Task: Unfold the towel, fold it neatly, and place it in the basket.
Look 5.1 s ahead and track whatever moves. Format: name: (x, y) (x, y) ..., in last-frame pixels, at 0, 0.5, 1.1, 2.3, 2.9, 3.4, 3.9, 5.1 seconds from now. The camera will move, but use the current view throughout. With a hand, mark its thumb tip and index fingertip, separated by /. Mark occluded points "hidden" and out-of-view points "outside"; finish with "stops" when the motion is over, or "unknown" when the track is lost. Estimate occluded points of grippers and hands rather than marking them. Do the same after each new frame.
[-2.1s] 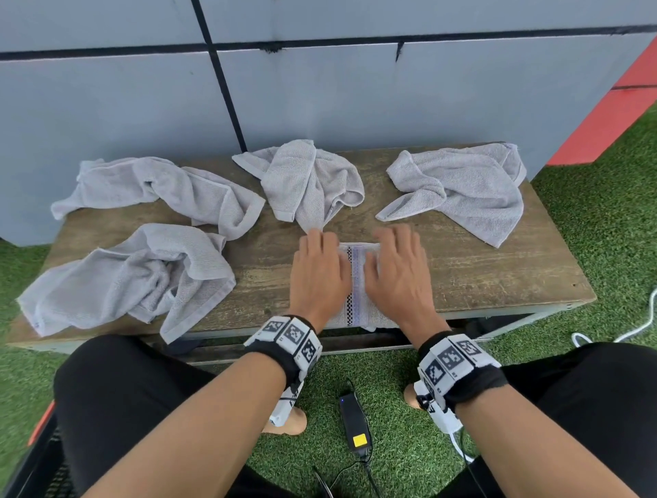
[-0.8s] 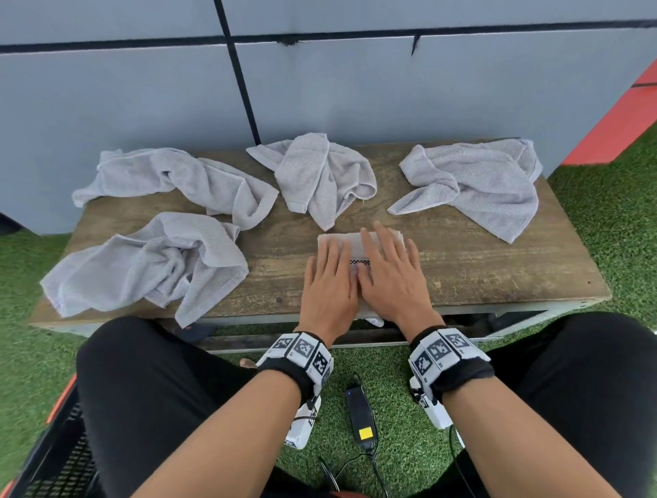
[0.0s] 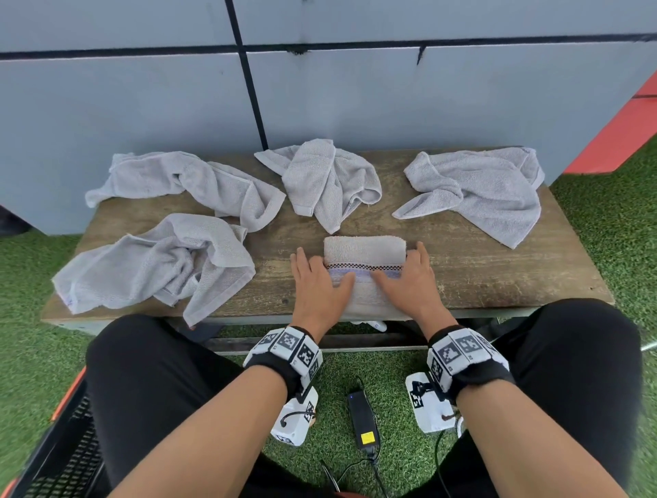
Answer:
light grey towel with checkered stripe: (364, 276) (348, 282) (252, 297) (53, 405) (109, 466) (105, 482) (75, 475) hidden
left hand: (350, 276)/(326, 266) (327, 281)/(312, 266) (232, 285)/(213, 273) (38, 420)/(26, 418) (98, 478)/(103, 488) (89, 496)/outside (33, 459)/(49, 458) (308, 225)/(314, 221)
right hand: (373, 271)/(402, 258) (361, 280)/(386, 255) (302, 288)/(305, 256) (91, 377)/(70, 377) (112, 451)/(119, 455) (116, 465)/(121, 456) (84, 429)/(87, 434) (324, 240)/(318, 240)

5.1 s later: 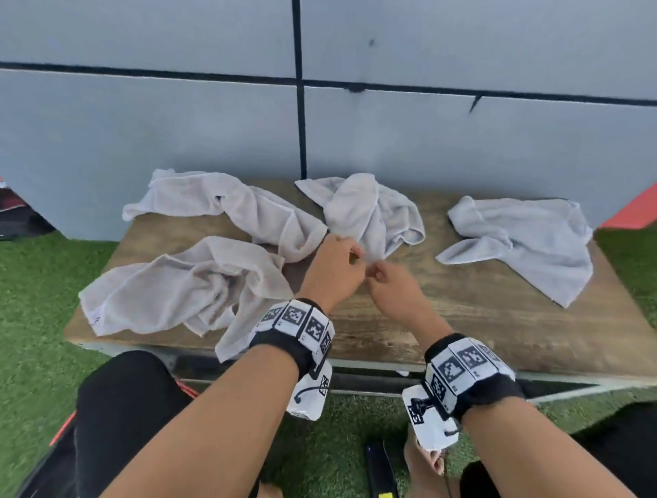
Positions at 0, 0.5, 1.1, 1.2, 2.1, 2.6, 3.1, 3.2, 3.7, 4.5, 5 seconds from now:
light grey towel with checkered stripe: (366, 213) (379, 213) (435, 235) (438, 254) (464, 241) (435, 236) (409, 239) (409, 238) (428, 245) (429, 297) (428, 284)
left hand: (357, 263)/(361, 260) (369, 260)/(365, 257) (453, 203)/(468, 199) (439, 198)/(450, 190) (442, 199)/(436, 219) (425, 205)/(430, 213) (385, 286)/(395, 266) (391, 283)/(390, 274) (401, 258)/(400, 250) (362, 265)/(358, 274) (398, 278)/(397, 278)
right hand: (371, 281)/(363, 280) (400, 273)/(401, 257) (433, 248)/(426, 258) (457, 232)/(449, 257) (533, 187)/(516, 196) (457, 232)/(448, 232) (435, 268)/(439, 255) (419, 285)/(414, 272) (450, 238)/(446, 242) (482, 292)/(509, 315) (454, 285)/(455, 302)

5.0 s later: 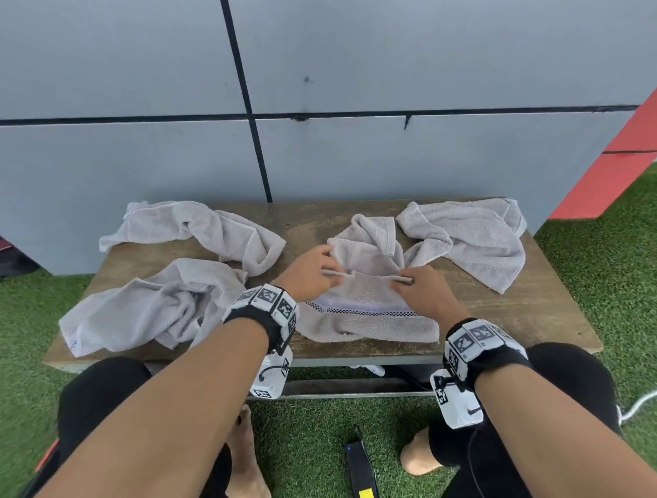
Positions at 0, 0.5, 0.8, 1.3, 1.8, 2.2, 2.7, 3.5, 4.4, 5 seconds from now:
light grey towel with checkered stripe: (366, 282) (355, 283) (346, 306) (350, 244) (342, 136) (334, 136) (337, 155) (347, 237) (351, 292) (349, 280)
left hand: (342, 280)/(343, 281) (342, 275)/(339, 283) (337, 294)/(340, 296) (331, 227)/(341, 227) (278, 86)/(281, 90) (274, 88)/(278, 91) (275, 131)/(282, 135) (255, 235)/(247, 251) (265, 235)/(270, 245) (284, 217)/(288, 221)
right hand: (393, 282)/(396, 297) (368, 278)/(376, 291) (362, 294)/(367, 302) (366, 229)/(365, 238) (395, 100)/(404, 120) (393, 97)/(388, 106) (403, 122)/(407, 138) (441, 243)/(458, 261) (427, 231)/(426, 240) (394, 214)/(396, 215)

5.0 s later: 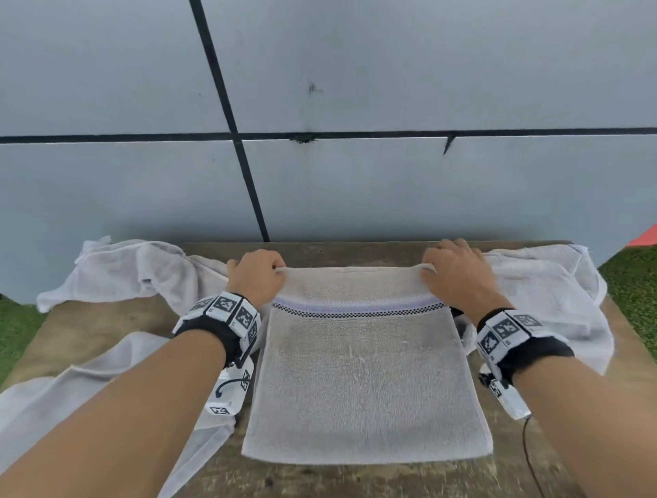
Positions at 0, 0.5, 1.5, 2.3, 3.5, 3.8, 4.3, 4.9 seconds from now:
light grey towel with checkered stripe: (364, 361) (364, 359) (370, 429) (368, 430) (365, 407) outside (351, 439) (349, 422)
left hand: (280, 270)/(285, 274) (284, 277)/(285, 278) (236, 367)/(241, 358) (228, 367)/(231, 348) (197, 393)/(195, 396) outside (242, 390)/(237, 394) (249, 379)/(249, 384)
right hand: (426, 269)/(428, 269) (429, 268)/(420, 266) (513, 373)/(519, 368) (511, 378)/(520, 355) (551, 410)/(545, 401) outside (459, 391)/(460, 390) (434, 369)/(433, 363)

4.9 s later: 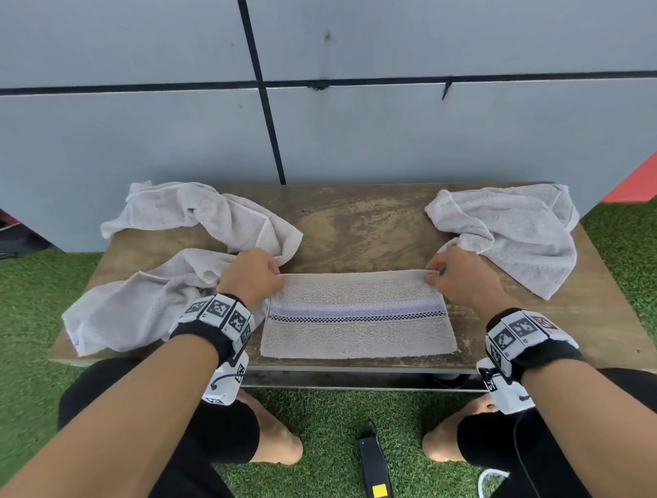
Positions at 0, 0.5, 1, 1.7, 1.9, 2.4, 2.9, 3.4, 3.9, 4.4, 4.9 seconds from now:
light grey towel with checkered stripe: (357, 314) (365, 300) (364, 310) (365, 308) (365, 309) (364, 303) (363, 303) (362, 303) (361, 309) (357, 318) (366, 325)
left hand: (278, 282)/(278, 286) (277, 268)/(274, 267) (273, 329)/(275, 313) (273, 320)/(263, 335) (279, 313)/(274, 317) (362, 294)/(360, 263) (359, 297)/(351, 264) (336, 297)/(326, 264) (327, 307)/(309, 273) (327, 320)/(304, 285) (330, 327)/(319, 328)
right hand: (426, 276)/(425, 273) (456, 264)/(451, 258) (470, 343)/(460, 325) (454, 342)/(484, 358) (451, 329)/(471, 333) (369, 298)/(374, 266) (371, 301)/(381, 267) (381, 304)/(400, 268) (403, 307)/(451, 283) (433, 298)/(439, 283) (380, 272)/(380, 257)

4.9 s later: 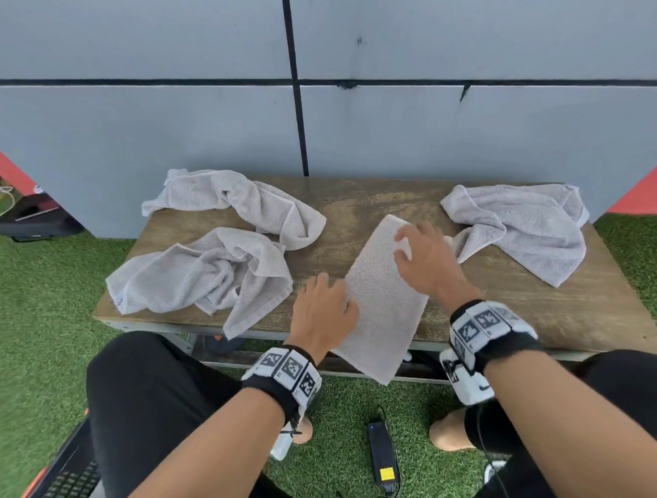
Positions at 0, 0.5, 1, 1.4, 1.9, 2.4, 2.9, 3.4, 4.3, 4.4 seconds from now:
light grey towel with checkered stripe: (384, 298) (387, 289) (384, 287) (383, 287) (392, 271) (381, 307) (378, 298) (377, 299) (385, 295) (388, 298)
left hand: (351, 297)/(340, 299) (369, 311)/(370, 277) (328, 328)/(360, 306) (331, 345)/(362, 304) (365, 304)/(367, 304) (358, 285)/(335, 308) (350, 264)/(337, 296) (355, 261)/(342, 257) (373, 281)/(356, 265) (369, 281)/(348, 279)
right hand: (398, 250)/(399, 237) (398, 277)/(404, 251) (432, 326)/(406, 296) (418, 351)/(397, 310) (424, 302)/(412, 304) (410, 292)/(422, 318) (403, 271)/(415, 302) (410, 276)/(421, 272) (394, 289)/(406, 256) (420, 290)/(437, 271)

